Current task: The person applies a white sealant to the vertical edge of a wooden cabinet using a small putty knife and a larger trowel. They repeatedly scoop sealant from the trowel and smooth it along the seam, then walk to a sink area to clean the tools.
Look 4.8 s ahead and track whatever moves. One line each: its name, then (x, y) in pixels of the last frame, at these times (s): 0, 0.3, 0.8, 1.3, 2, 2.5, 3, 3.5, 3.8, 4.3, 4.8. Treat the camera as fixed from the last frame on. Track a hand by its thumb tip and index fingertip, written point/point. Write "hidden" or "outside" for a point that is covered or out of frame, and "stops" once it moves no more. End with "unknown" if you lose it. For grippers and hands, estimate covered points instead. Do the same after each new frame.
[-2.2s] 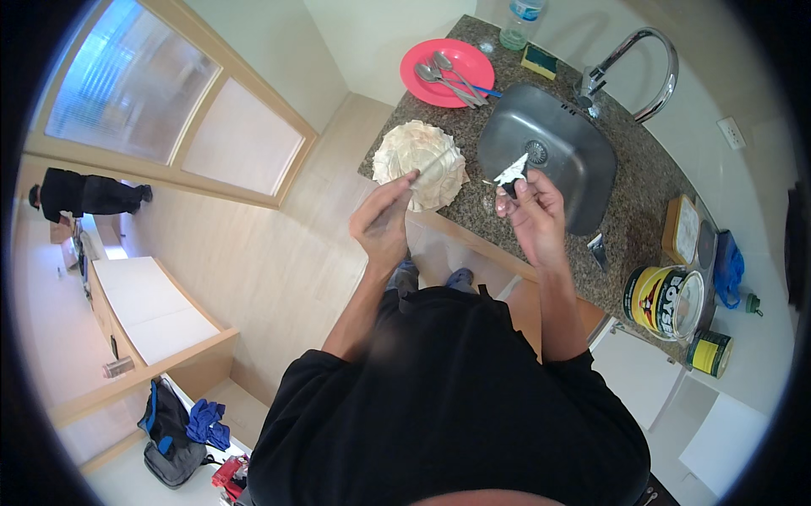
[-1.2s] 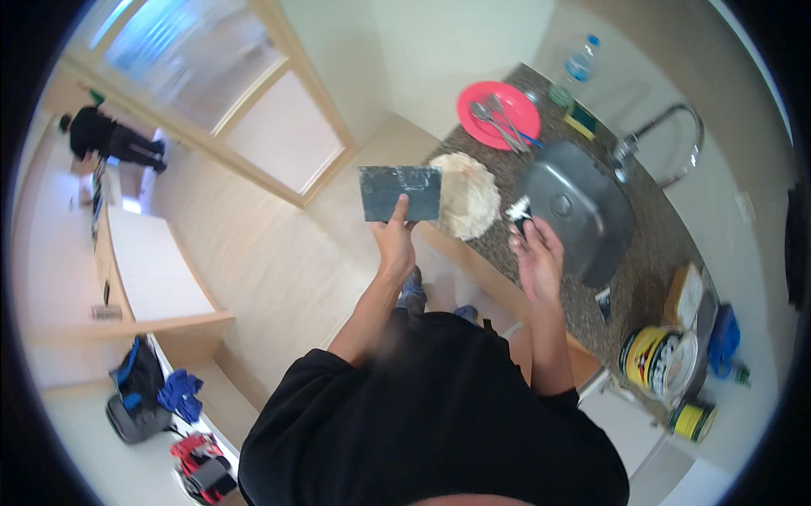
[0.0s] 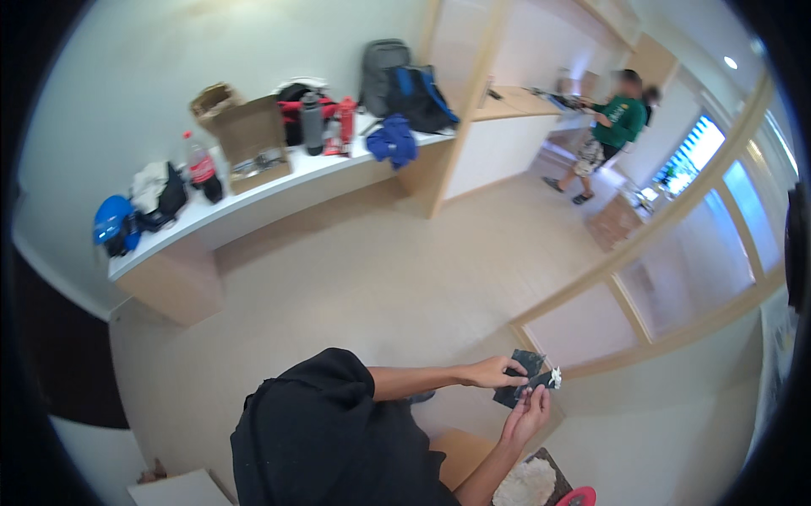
large rectangular metal trowel blade: (518, 377) (490, 339) (447, 243) (313, 178) (271, 219) (223, 276) (167, 330) (124, 343) (95, 348) (79, 375) (89, 418)
small putty knife with white sealant: (546, 379) (507, 335) (448, 234) (302, 171) (208, 262) (186, 325) (148, 389) (123, 416) (102, 420) (92, 433) (139, 456)
left hand: (523, 382)/(523, 374) (494, 342)/(495, 342) (441, 239)/(449, 255) (300, 181)/(315, 182) (217, 268)/(223, 263) (194, 325)/(197, 323) (152, 390)/(155, 389) (124, 410)/(128, 414) (101, 413)/(105, 417) (91, 431)/(93, 434) (135, 451)/(141, 458)
right hand: (544, 388)/(540, 388) (505, 344)/(498, 345) (451, 253)/(451, 249) (325, 192)/(323, 193) (265, 202)/(261, 214) (218, 264)/(216, 271) (157, 315)/(157, 321) (116, 336)/(119, 340) (87, 344)/(91, 350) (73, 377)/(79, 383) (85, 426)/(93, 432)

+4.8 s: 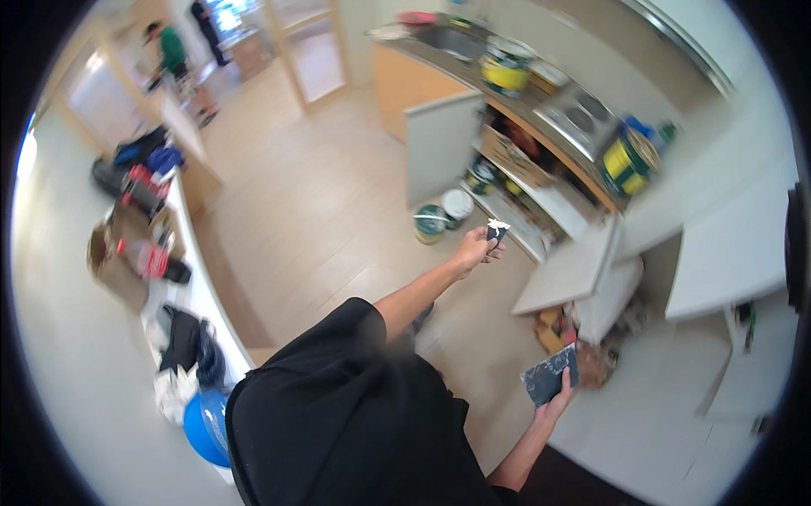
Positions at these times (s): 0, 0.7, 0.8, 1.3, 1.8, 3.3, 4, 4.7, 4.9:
large rectangular metal trowel blade: (550, 376) (395, 196) (384, 179) (344, 109) (255, 79) (275, 25) (263, 21) (220, 41) (216, 45)
small putty knife with white sealant: (495, 233) (273, 157) (261, 157) (243, 131) (216, 111) (244, 24) (230, 35) (201, 47) (196, 47)
left hand: (494, 239)/(497, 235) (272, 158)/(277, 157) (259, 158)/(264, 157) (241, 128)/(245, 129) (215, 111)/(218, 111) (244, 23)/(246, 24) (230, 35)/(232, 36) (201, 46)/(202, 48) (196, 46)/(197, 47)
right hand: (567, 366)/(564, 359) (399, 176)/(398, 180) (389, 160)/(387, 165) (346, 96)/(346, 102) (253, 73)/(254, 77) (277, 20)/(277, 23) (261, 19)/(262, 22) (220, 39)/(220, 42) (216, 43)/(216, 45)

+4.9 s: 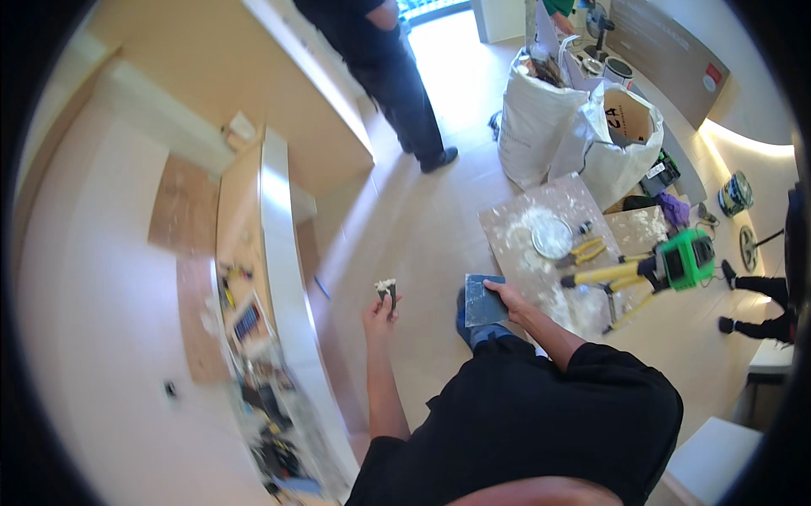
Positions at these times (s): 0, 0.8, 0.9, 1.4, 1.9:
large rectangular metal trowel blade: (485, 300) (495, 114) (498, 103) (529, 75) (550, 66)
small putty knife with white sealant: (387, 292) (476, 79) (487, 74) (529, 63) (551, 59)
left hand: (388, 296)/(392, 294) (474, 79)/(477, 84) (484, 73)/(489, 77) (526, 61)/(529, 64) (547, 58)/(549, 61)
right hand: (483, 281)/(480, 285) (508, 104)/(510, 108) (510, 94)/(513, 98) (542, 68)/(542, 72) (561, 63)/(562, 66)

